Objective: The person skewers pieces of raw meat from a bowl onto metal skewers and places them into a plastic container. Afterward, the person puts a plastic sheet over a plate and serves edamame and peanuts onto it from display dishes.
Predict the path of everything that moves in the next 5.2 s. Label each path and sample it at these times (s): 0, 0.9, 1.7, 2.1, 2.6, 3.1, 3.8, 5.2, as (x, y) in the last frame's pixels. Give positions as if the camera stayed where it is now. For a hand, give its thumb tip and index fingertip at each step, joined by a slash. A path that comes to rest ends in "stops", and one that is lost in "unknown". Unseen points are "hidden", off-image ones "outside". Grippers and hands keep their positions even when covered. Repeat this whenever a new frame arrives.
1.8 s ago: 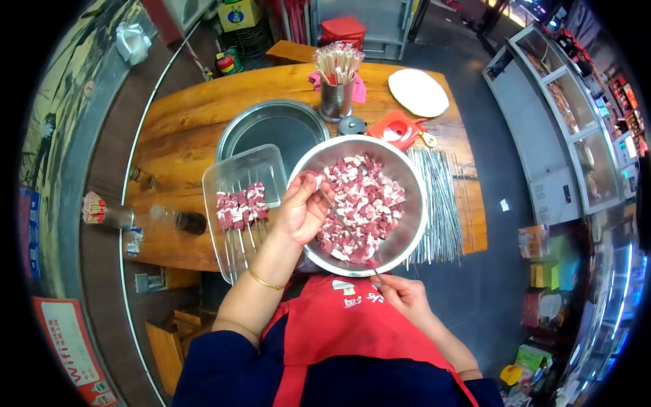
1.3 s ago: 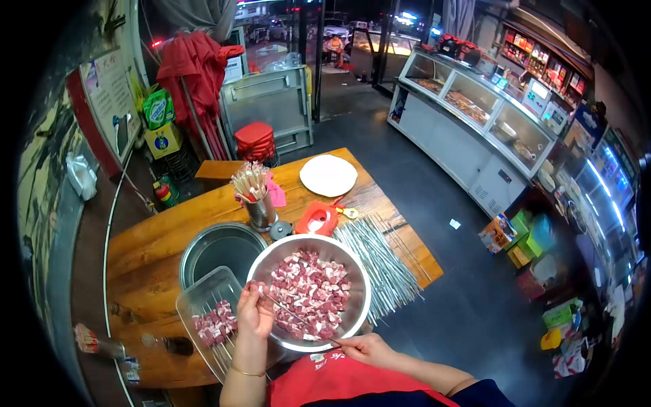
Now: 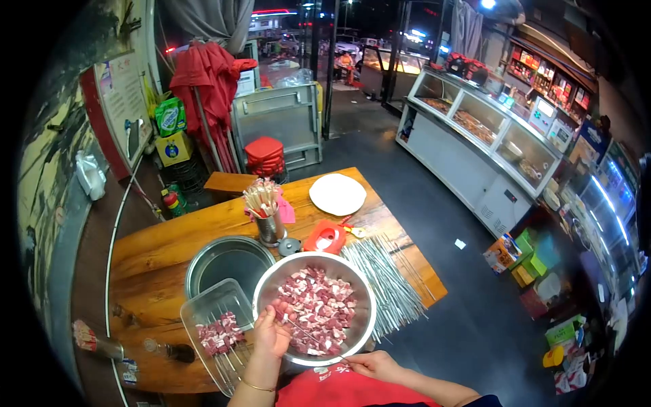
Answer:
metal meat skewer: (313, 339) (308, 316) (372, 321) (337, 337) (332, 338) (334, 339) (336, 333) (243, 352)
piece of raw meat: (275, 311) (305, 312) (369, 314) (337, 334) (333, 338) (335, 340) hidden hidden
piece of raw meat: hidden hidden hidden (305, 312) (300, 306) (305, 311) (326, 321) hidden
left hand: (269, 305)/(276, 303) (306, 310)/(310, 305) (310, 335)/(305, 328) (305, 311)/(311, 305) (291, 304)/(298, 300) (301, 307)/(308, 304) (318, 310)/(327, 305) (217, 350)/(222, 343)
right hand: (352, 367)/(343, 358) (338, 346)/(327, 345) (388, 347)/(379, 342) (374, 359)/(364, 353) (370, 362)/(362, 357) (369, 364)/(362, 359) (361, 356)/(352, 350) (360, 307)/(356, 303)

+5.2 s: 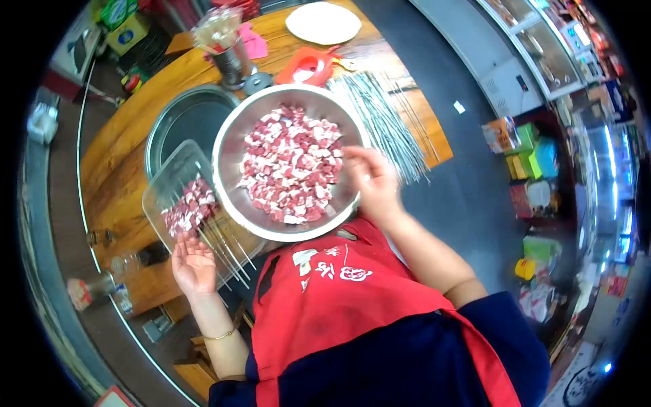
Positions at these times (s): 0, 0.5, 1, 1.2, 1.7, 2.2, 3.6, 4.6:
metal meat skewer: hidden hidden hidden hidden (378, 153) (396, 175) (340, 187) (358, 166)
piece of raw meat: hidden hidden hidden hidden hidden hidden (292, 157) (362, 169)
left hand: (176, 245)/(180, 234) (244, 186)/(250, 175) (251, 223)/(252, 208) (238, 234)/(240, 217) (286, 188)/(284, 180) (306, 162)/(309, 165) (278, 154)/(285, 149) (254, 181)/(255, 178)
right hand: (353, 161)/(347, 153) (376, 151)/(380, 148) (377, 146)/(377, 147) (376, 145)/(379, 143) (371, 141)/(369, 138) (419, 207)/(409, 203) (392, 217)/(381, 213) (388, 204)/(383, 198)

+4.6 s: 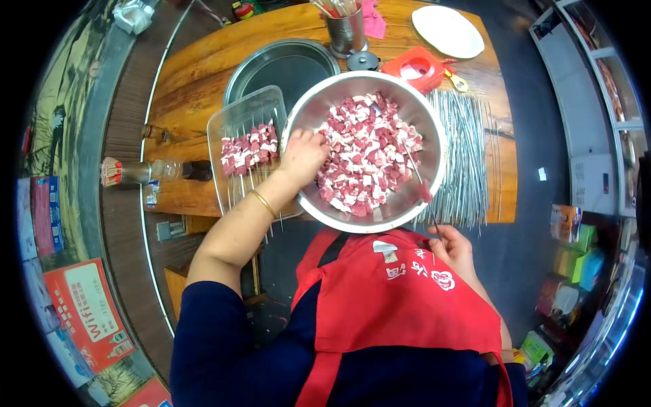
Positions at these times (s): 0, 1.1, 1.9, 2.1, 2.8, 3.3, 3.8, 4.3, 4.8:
metal meat skewer: (423, 189) (390, 194) (387, 196) (389, 207) (431, 195) (413, 195) (386, 189) (386, 196) (384, 200)
piece of raw meat: (425, 193) (397, 206) (393, 208) (393, 214) (435, 207) (420, 212) (396, 205) (396, 213) (394, 213)
left hand: (320, 154)/(323, 151) (344, 139)/(359, 136) (339, 144)/(351, 140) (343, 154)/(356, 150) (373, 154)/(379, 143) (358, 141)/(362, 134) (346, 144)/(358, 138) (346, 152)/(348, 141) (337, 152)/(345, 146)
right hand: (431, 240)/(430, 231) (423, 247)/(414, 232) (420, 248)/(411, 235) (422, 253)/(413, 239) (442, 249)/(435, 236) (432, 249)/(426, 236) (417, 241)/(408, 228) (418, 248)/(407, 236) (417, 248)/(406, 236)

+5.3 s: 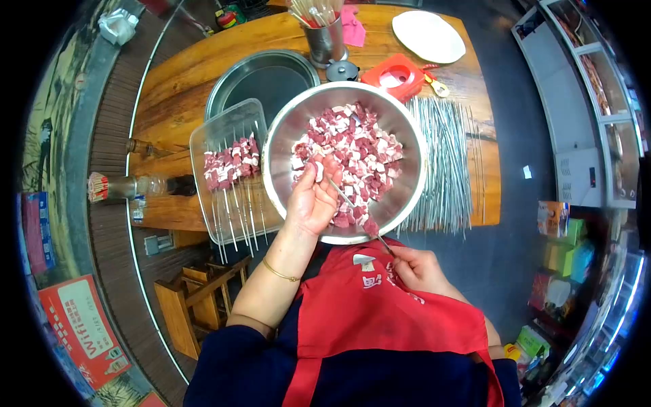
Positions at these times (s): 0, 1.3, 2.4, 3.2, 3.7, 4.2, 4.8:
metal meat skewer: (360, 215) (399, 205) (402, 211) (373, 211) (373, 210) (373, 209) (385, 199)
piece of raw meat: (370, 227) (404, 215) (407, 220) (384, 227) (386, 228) (386, 225) (392, 212)
left hand: (308, 164)/(319, 158) (381, 227)/(388, 216) (313, 191)/(311, 188) (327, 155)/(332, 149) (331, 155)/(334, 149) (332, 156)/(338, 152) (368, 175)/(381, 170)
right hand: (398, 261)/(387, 250) (415, 248)/(405, 238) (418, 254)/(409, 244) (405, 260)/(395, 246) (408, 259)/(397, 248) (407, 257)/(397, 247) (408, 249)/(397, 239)

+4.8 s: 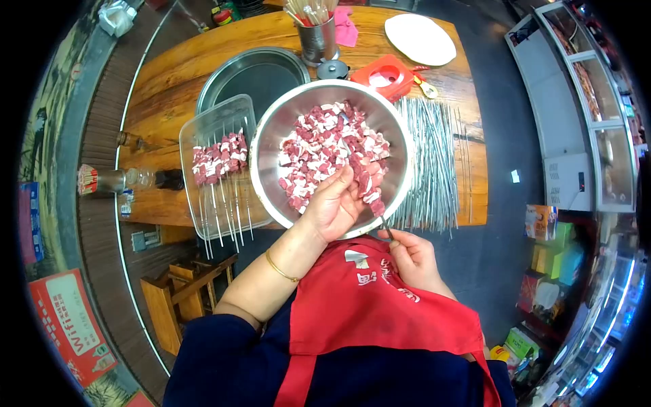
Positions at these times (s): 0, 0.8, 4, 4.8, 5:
metal meat skewer: (370, 193) (390, 260) hidden hidden hidden
left hand: (354, 169)/(367, 164) (347, 190)/(355, 187) unknown
right hand: (394, 245)/(382, 234) (368, 274)/(369, 258) unknown

